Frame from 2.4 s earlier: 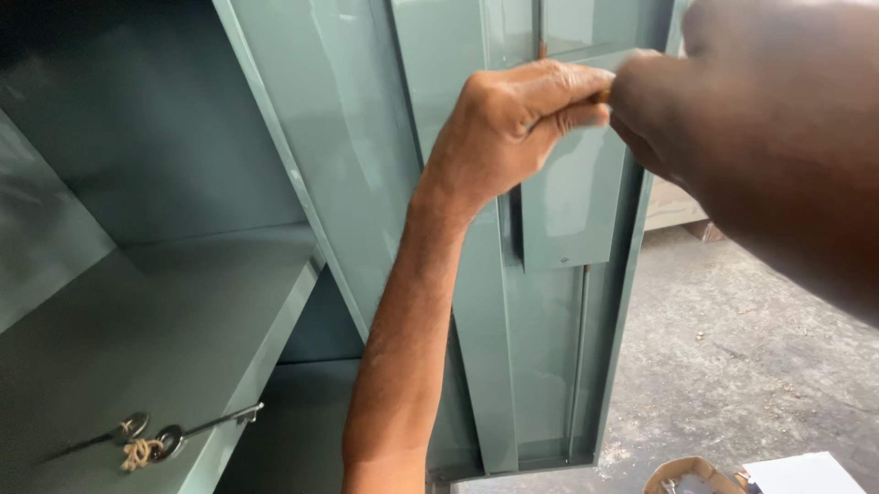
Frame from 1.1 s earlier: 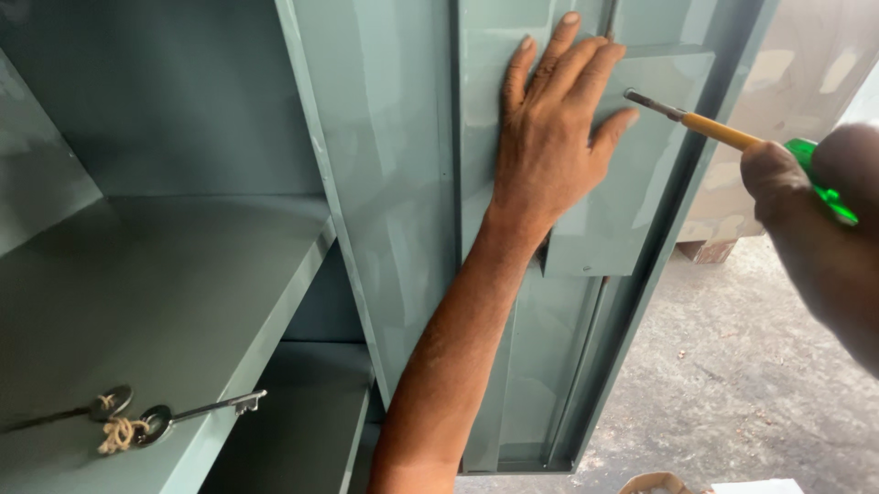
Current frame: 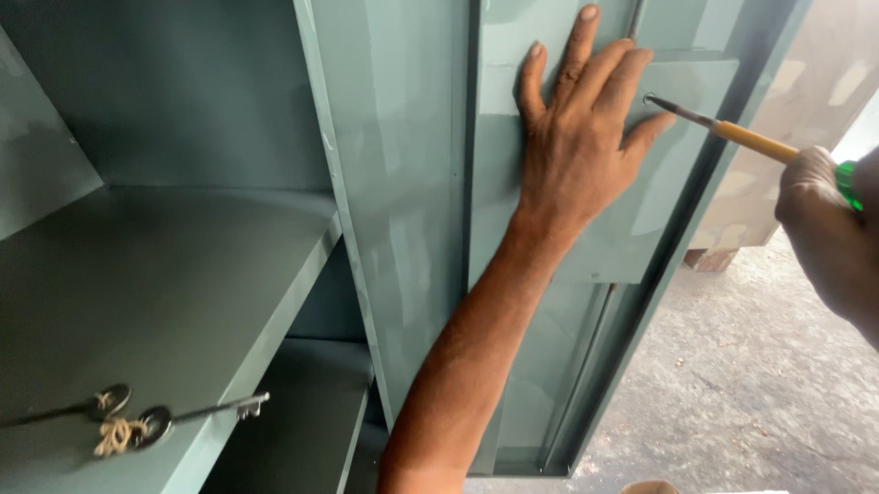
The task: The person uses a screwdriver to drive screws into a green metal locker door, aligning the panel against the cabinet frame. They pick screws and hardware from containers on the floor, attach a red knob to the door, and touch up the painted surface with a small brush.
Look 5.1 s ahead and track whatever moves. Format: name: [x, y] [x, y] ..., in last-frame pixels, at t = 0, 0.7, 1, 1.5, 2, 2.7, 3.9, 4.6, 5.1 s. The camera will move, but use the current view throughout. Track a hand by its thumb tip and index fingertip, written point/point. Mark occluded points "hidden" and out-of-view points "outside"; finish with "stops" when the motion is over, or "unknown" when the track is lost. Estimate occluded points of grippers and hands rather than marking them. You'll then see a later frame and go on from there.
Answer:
screwdriver with green handle and yellow shaft: [758, 143] [769, 158] [780, 130] [753, 128] [783, 118] [766, 112] [771, 117] [798, 161] [805, 140]
left hand: [662, 118]/[644, 59] [663, 110]/[654, 55] [682, 132]/[650, 50] [725, 194]/[643, 112] [687, 178]/[621, 115] [704, 143]/[648, 93] [587, 98]/[637, 55] [669, 108]/[651, 54] [662, 123]/[647, 57]
right hand: [772, 172]/[790, 188] [798, 202]/[804, 236] [803, 198]/[806, 205] [800, 186]/[787, 139] [783, 129]/[793, 134] [807, 154]/[852, 138] [786, 133]/[805, 135] [802, 187]/[817, 191] [802, 186]/[816, 176]

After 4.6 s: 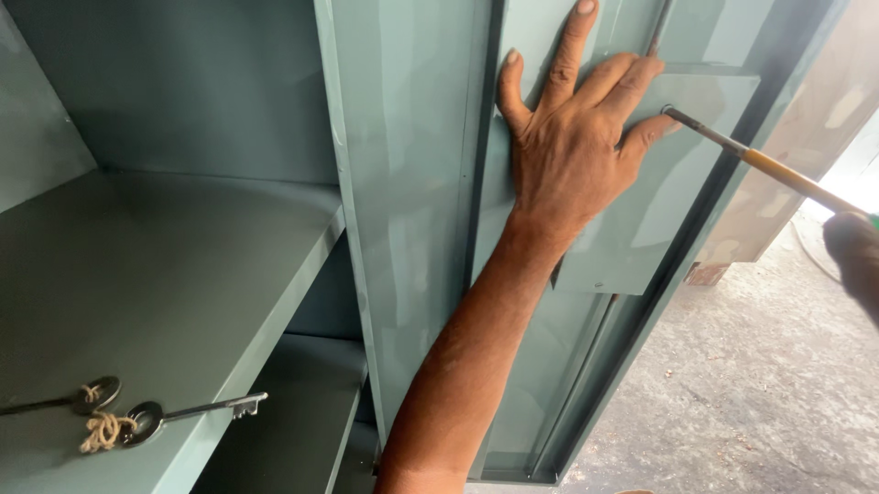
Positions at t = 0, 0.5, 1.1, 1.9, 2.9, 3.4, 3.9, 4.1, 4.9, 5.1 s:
screwdriver with green handle and yellow shaft: [797, 181] [804, 161] [780, 165] [782, 164] [759, 145] [774, 152] [754, 152] [741, 162] [760, 139] [758, 130]
left hand: [673, 122]/[659, 66] [665, 136]/[654, 69] [677, 137]/[678, 67] [606, 102]/[642, 63] [590, 91]/[639, 64] [624, 94]/[641, 63] [663, 121]/[644, 64] [660, 126]/[643, 69] [655, 144]/[641, 58] [657, 150]/[641, 60]
right hand: [800, 207]/[814, 212] [799, 206]/[813, 197] [811, 194]/[830, 170] [771, 185]/[792, 188] [839, 207]/[842, 157] [816, 212]/[833, 185] [828, 225]/[815, 171] [798, 227]/[778, 178] [798, 174]/[784, 133] [805, 166]/[794, 126]

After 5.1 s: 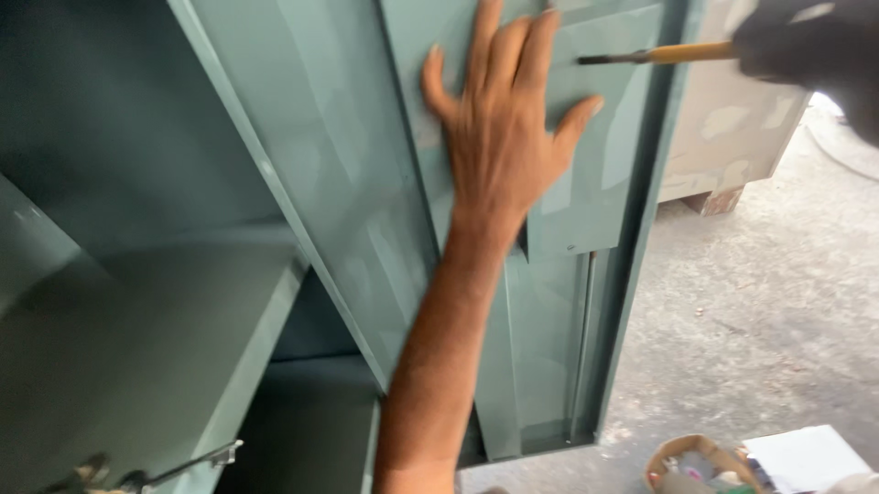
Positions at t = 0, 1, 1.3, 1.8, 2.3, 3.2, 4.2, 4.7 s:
screwdriver with green handle and yellow shaft: [695, 54] [711, 263] [715, 313] [668, 326] [660, 332] [630, 334] [622, 337] [611, 330]
left hand: [597, 99]/[548, 14] [631, 164]/[543, 123] [558, 287]/[545, 278] [577, 268]/[588, 261] [594, 277]/[602, 256] [584, 271]/[597, 259] [580, 273]/[605, 262] [577, 265]/[600, 258]

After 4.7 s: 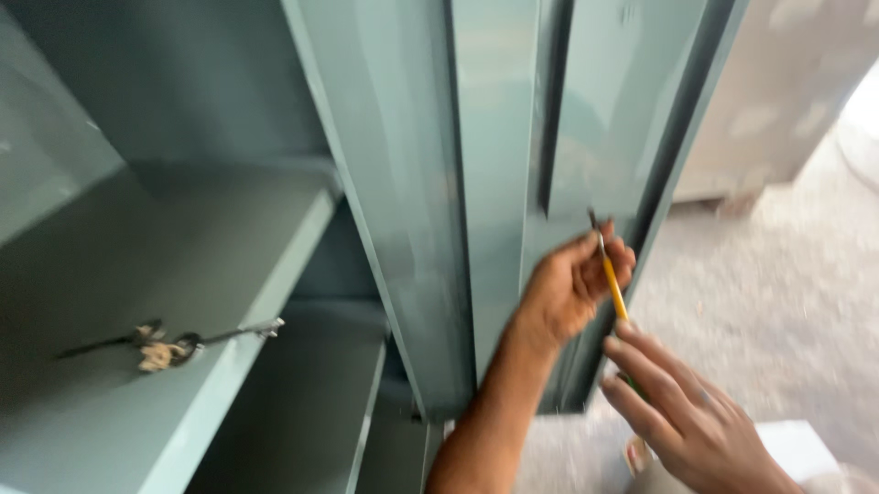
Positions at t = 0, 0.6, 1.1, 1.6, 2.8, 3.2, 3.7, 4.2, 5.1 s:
screwdriver with green handle and yellow shaft: [615, 291] [780, 56] [770, 53] [738, 29] outside [865, 476] outside outside [867, 464]
left hand: [591, 231]/[614, 226] [640, 35]/outside [633, 35]/outside [639, 36]/outside [708, 262]/[674, 212] outside outside outside [861, 483]/[875, 481]
right hand: [635, 405]/[623, 378] outside/[871, 88] outside/[869, 80] [838, 72]/[835, 52] outside outside outside outside outside

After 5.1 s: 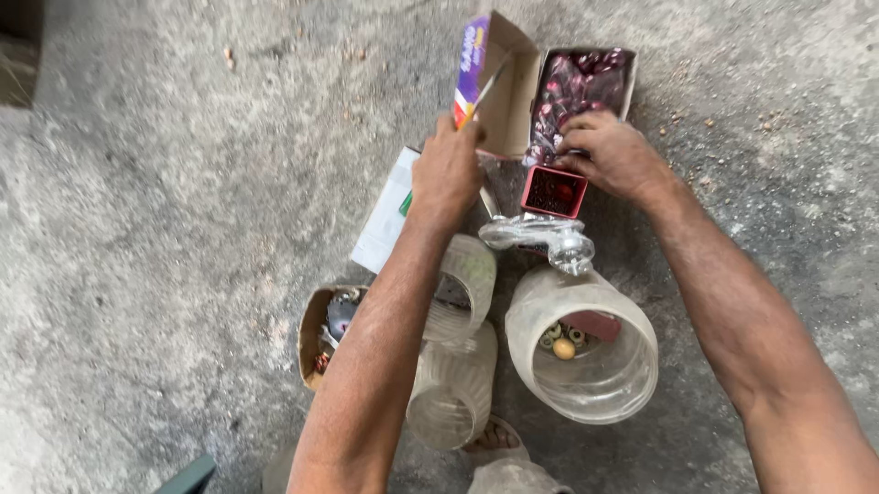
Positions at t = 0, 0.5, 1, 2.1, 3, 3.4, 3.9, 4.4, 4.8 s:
screwdriver with green handle and yellow shaft: [463, 123] [451, 135] [412, 218] [383, 431] [399, 395] [428, 391] [481, 407] [498, 414] [429, 392]
red and purple cardboard box with lid: [538, 93] [535, 96] [539, 129] hidden hidden hidden hidden hidden hidden
shiny red knob: hidden hidden hidden [427, 408] [410, 388] hidden hidden hidden hidden
small ribbed plastic jar of screws: [450, 384] [450, 384] [450, 384] [450, 384] [450, 384] [480, 349] [505, 348] [513, 346] [483, 339]
left hand: [470, 158]/[481, 134] [467, 159]/[462, 119] [424, 212]/[420, 170] [418, 422]/[431, 386] [423, 386]/[429, 357] [455, 383]/[458, 357] [499, 407]/[496, 378] [519, 419]/[510, 384] [450, 385]/[449, 359]
right hand: [572, 136]/[568, 139] [603, 65]/[619, 50] [657, 137]/[670, 122] [457, 428]/[430, 407] [478, 402]/[465, 393] [485, 372]/[489, 366] [508, 357]/[510, 353] [513, 349]/[514, 347] [515, 356]/[517, 356]

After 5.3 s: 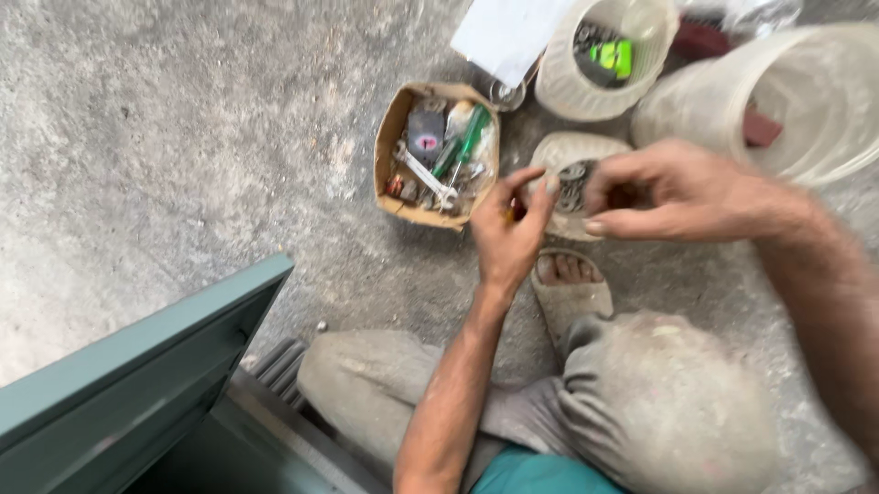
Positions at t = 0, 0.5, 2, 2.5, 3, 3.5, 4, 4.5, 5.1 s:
screwdriver with green handle and yellow shaft: [511, 214] [540, 242] [512, 241] [483, 229] outside hidden outside outside hidden
shiny red knob: [518, 206] [556, 239] [530, 235] [529, 226] outside hidden hidden hidden hidden
left hand: [550, 185]/[544, 168] [598, 219]/[604, 190] [529, 250]/[533, 216] [528, 240]/[542, 210] outside unknown
right hand: [602, 225]/[594, 216] [640, 188]/[608, 190] [589, 226]/[562, 198] [640, 352]/[618, 333] [484, 221]/[484, 228] unknown

